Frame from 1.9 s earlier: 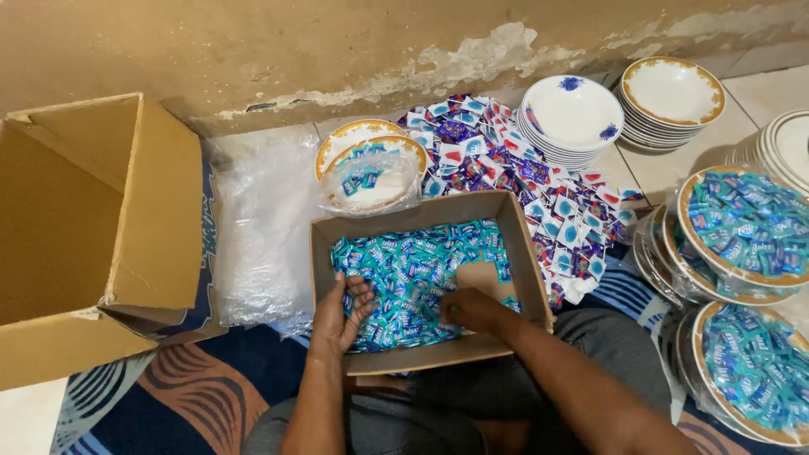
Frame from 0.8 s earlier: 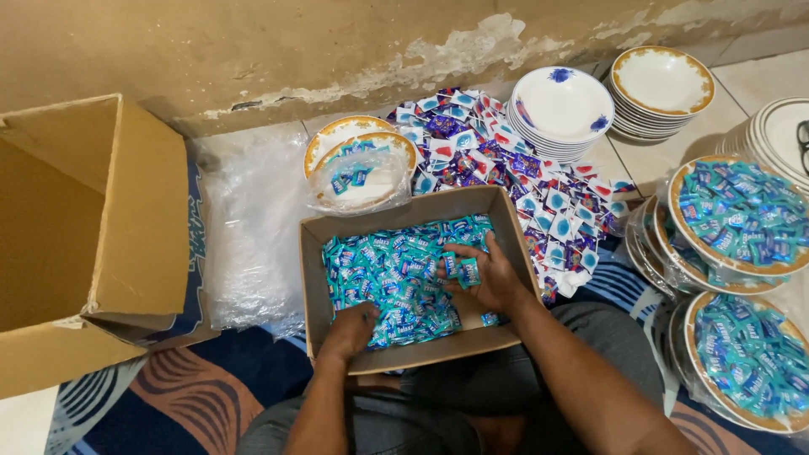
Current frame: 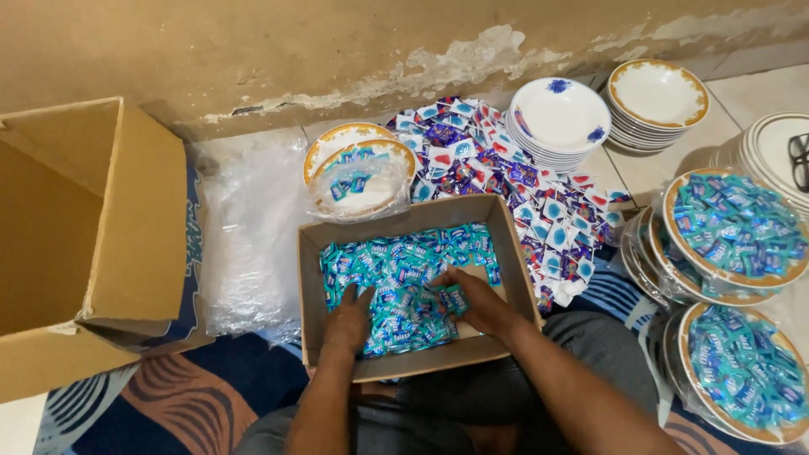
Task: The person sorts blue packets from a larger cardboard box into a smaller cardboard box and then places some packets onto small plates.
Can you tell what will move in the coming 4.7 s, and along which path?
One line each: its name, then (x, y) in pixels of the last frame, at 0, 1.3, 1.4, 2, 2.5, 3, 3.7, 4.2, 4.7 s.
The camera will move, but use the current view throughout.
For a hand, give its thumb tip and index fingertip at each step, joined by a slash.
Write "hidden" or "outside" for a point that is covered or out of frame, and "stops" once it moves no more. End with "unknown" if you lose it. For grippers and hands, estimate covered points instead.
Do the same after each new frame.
handful of blue packets: (451, 296) (348, 219) (342, 187) hidden hidden hidden hidden hidden hidden
left hand: (363, 314)/(373, 291) (285, 183)/(314, 186) (284, 149)/(304, 179) (362, 349)/(358, 335) (361, 310)/(356, 320) (349, 350)/(356, 344) (339, 307)/(346, 303) (342, 304)/(326, 301) (365, 335)/(378, 326)
right hand: (450, 264)/(436, 284) (389, 179)/(367, 191) (387, 142)/(377, 174) (442, 280)/(436, 280) (435, 322)/(420, 311) (427, 311)/(417, 304) (440, 330)/(433, 316) (432, 333)/(436, 331) (450, 298)/(458, 292)

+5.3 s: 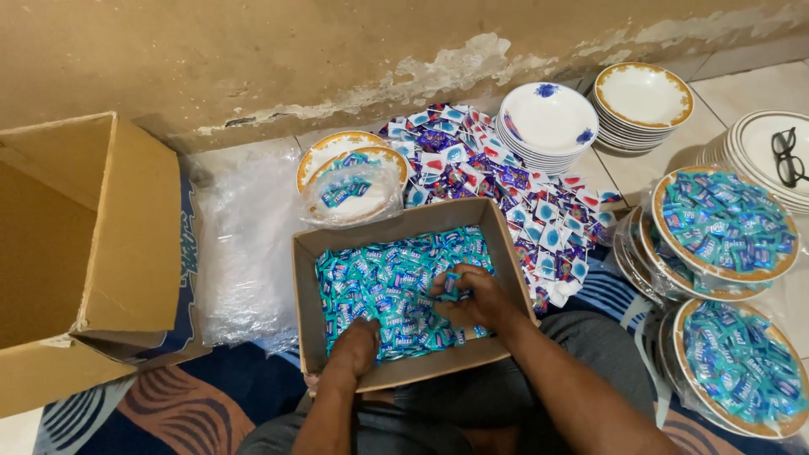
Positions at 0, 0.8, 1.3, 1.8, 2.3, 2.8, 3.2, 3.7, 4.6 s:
handful of blue packets: hidden (315, 315) hidden hidden hidden hidden hidden (351, 312) (366, 336)
left hand: (376, 338)/(376, 334) (292, 290)/(313, 286) (358, 322)/(361, 329) (364, 356)/(359, 351) (362, 353)/(371, 349) (358, 351)/(355, 356) (356, 349)/(352, 356) (354, 308)/(361, 308) (363, 307)/(368, 307)
right hand: (461, 287)/(450, 281) (445, 332)/(443, 333) (437, 343)/(447, 333) (440, 340)/(441, 335) (437, 341)/(447, 339) (439, 324)/(433, 322) (440, 291)/(436, 294) (447, 266)/(435, 271) (377, 306)/(372, 303)

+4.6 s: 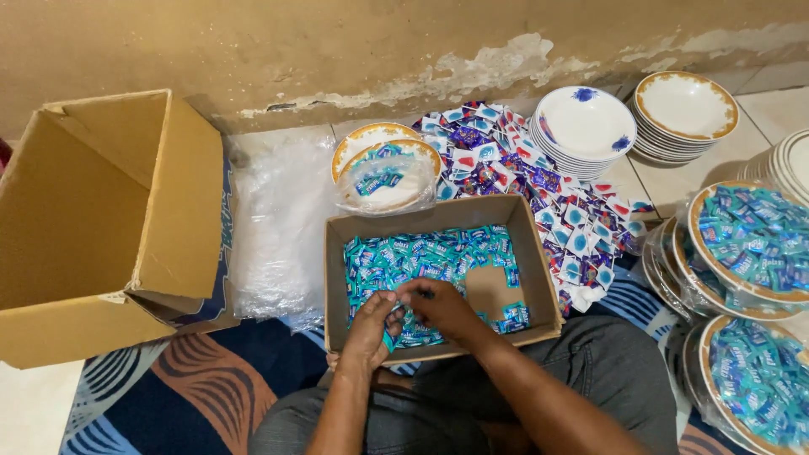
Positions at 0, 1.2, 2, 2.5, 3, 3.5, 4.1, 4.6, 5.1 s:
handful of blue packets: (392, 326) (373, 214) hidden hidden hidden hidden hidden hidden hidden
handful of blue packets: hidden hidden hidden hidden (367, 311) hidden hidden (391, 315) (375, 305)
left hand: (391, 298)/(396, 297) (336, 202)/(362, 199) (398, 283)/(397, 273) (396, 318)/(405, 314) (339, 282)/(365, 290) (385, 293)/(384, 301) (383, 333)/(383, 327) (396, 320)/(395, 313) (373, 288)/(370, 285)
right hand: (406, 297)/(401, 294) (461, 300)/(459, 308) (459, 317)/(458, 317) (460, 325)/(460, 323) (466, 314)/(466, 313) (484, 325)/(475, 318) (492, 269)/(483, 277) (466, 307)/(463, 304) (461, 307)/(459, 309)

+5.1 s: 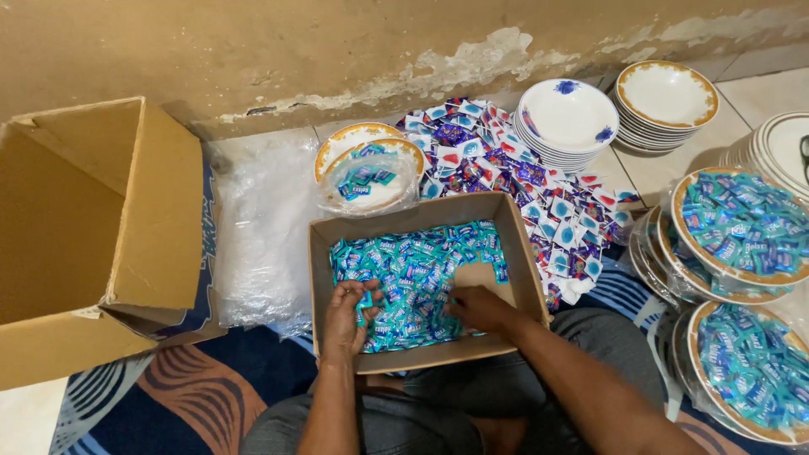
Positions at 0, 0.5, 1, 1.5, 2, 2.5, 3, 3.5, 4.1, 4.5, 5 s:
handful of blue packets: (363, 307) (370, 307) (377, 307) (361, 309) (365, 308) (376, 329) (339, 187) hidden hidden hidden hidden
handful of blue packets: (481, 285) (481, 286) (470, 290) (459, 295) (470, 281) (417, 231) (365, 182) hidden hidden hidden hidden
handful of blue packets: hidden hidden hidden hidden hidden hidden hidden hidden (373, 304) (355, 295) hidden
left hand: (360, 290)/(357, 288) (372, 345)/(376, 346) (371, 302)/(377, 300) (347, 288)/(354, 284) (339, 278)/(363, 281) (374, 294)/(380, 303) (289, 139)/(311, 159) (380, 298)/(373, 295) (380, 307)/(370, 311) (364, 289)/(357, 301) (373, 342)/(376, 343)
right hand: (450, 306)/(449, 308) (499, 242)/(462, 262) (459, 333)/(447, 321) (453, 277)/(456, 296) (505, 234)/(445, 252) (446, 319)/(444, 311) (393, 146)/(385, 175) (463, 257)/(462, 260) (472, 288)/(458, 274) (472, 287)/(472, 292) (471, 288)/(456, 273)

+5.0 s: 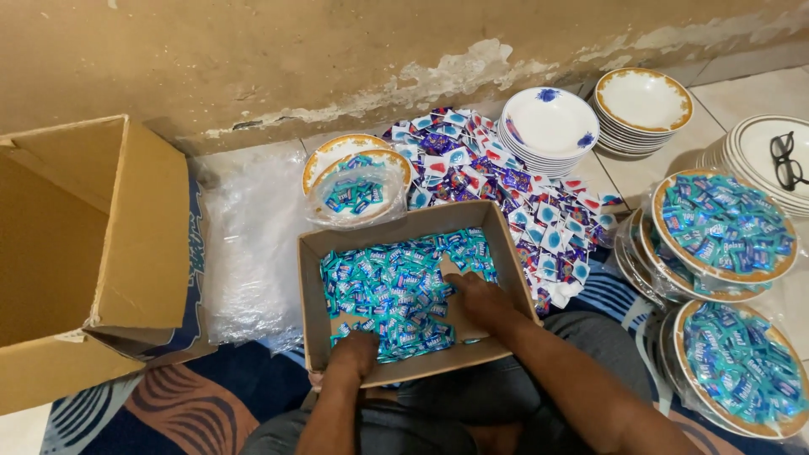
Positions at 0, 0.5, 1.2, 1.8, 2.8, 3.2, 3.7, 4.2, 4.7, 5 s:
handful of blue packets: hidden hidden (355, 310) (339, 303) (374, 323) (365, 300) (334, 277) hidden hidden hidden
handful of blue packets: hidden hidden (470, 278) hidden (467, 290) (459, 286) (404, 281) hidden hidden hidden
left hand: (366, 353)/(370, 354) (368, 357)/(371, 356) (358, 313)/(359, 303) (322, 289)/(333, 290) (382, 322)/(376, 326) (365, 304)/(364, 277) (310, 258)/(320, 264) (290, 181)/(306, 181) (372, 348)/(388, 333) (384, 347)/(379, 343)
right hand: (462, 295)/(446, 281) (463, 309)/(460, 305) (460, 284)/(462, 284) (475, 293)/(469, 293) (479, 246)/(449, 273) (451, 287)/(450, 284) (397, 251)/(388, 271) (395, 156)/(380, 187) (454, 284)/(447, 283) (450, 310)/(448, 309)

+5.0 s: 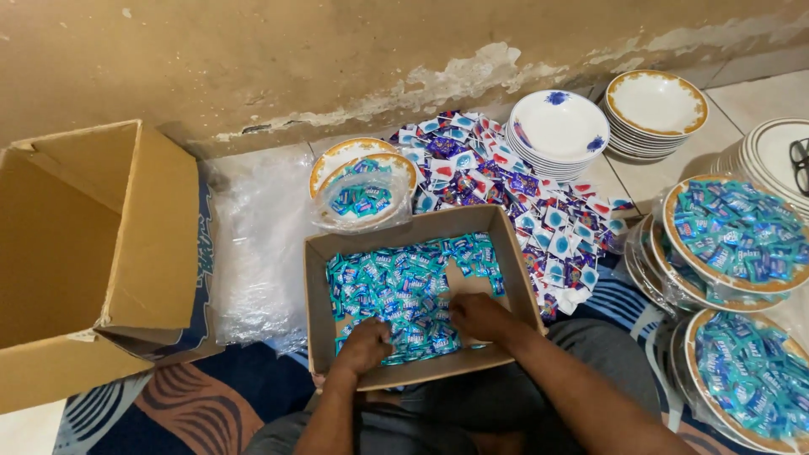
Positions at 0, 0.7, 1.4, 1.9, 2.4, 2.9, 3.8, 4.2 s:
handful of blue packets: hidden (344, 309) (348, 309) (351, 309) (374, 330) (366, 325) (349, 314) (363, 329)
handful of blue packets: hidden hidden (466, 296) hidden hidden hidden (465, 286) (446, 320)
left hand: (388, 350)/(383, 347) (345, 315)/(346, 294) (366, 368)/(367, 366) (340, 298)/(352, 291) (383, 329)/(380, 328) (391, 352)/(388, 344) (332, 296)/(350, 292) (356, 306)/(362, 305)
right hand: (455, 315)/(453, 313) (447, 336)/(436, 334) (475, 267)/(453, 281) (471, 338)/(471, 326) (464, 324)/(461, 322) (452, 339)/(454, 330) (493, 250)/(449, 267) (452, 324)/(440, 316)

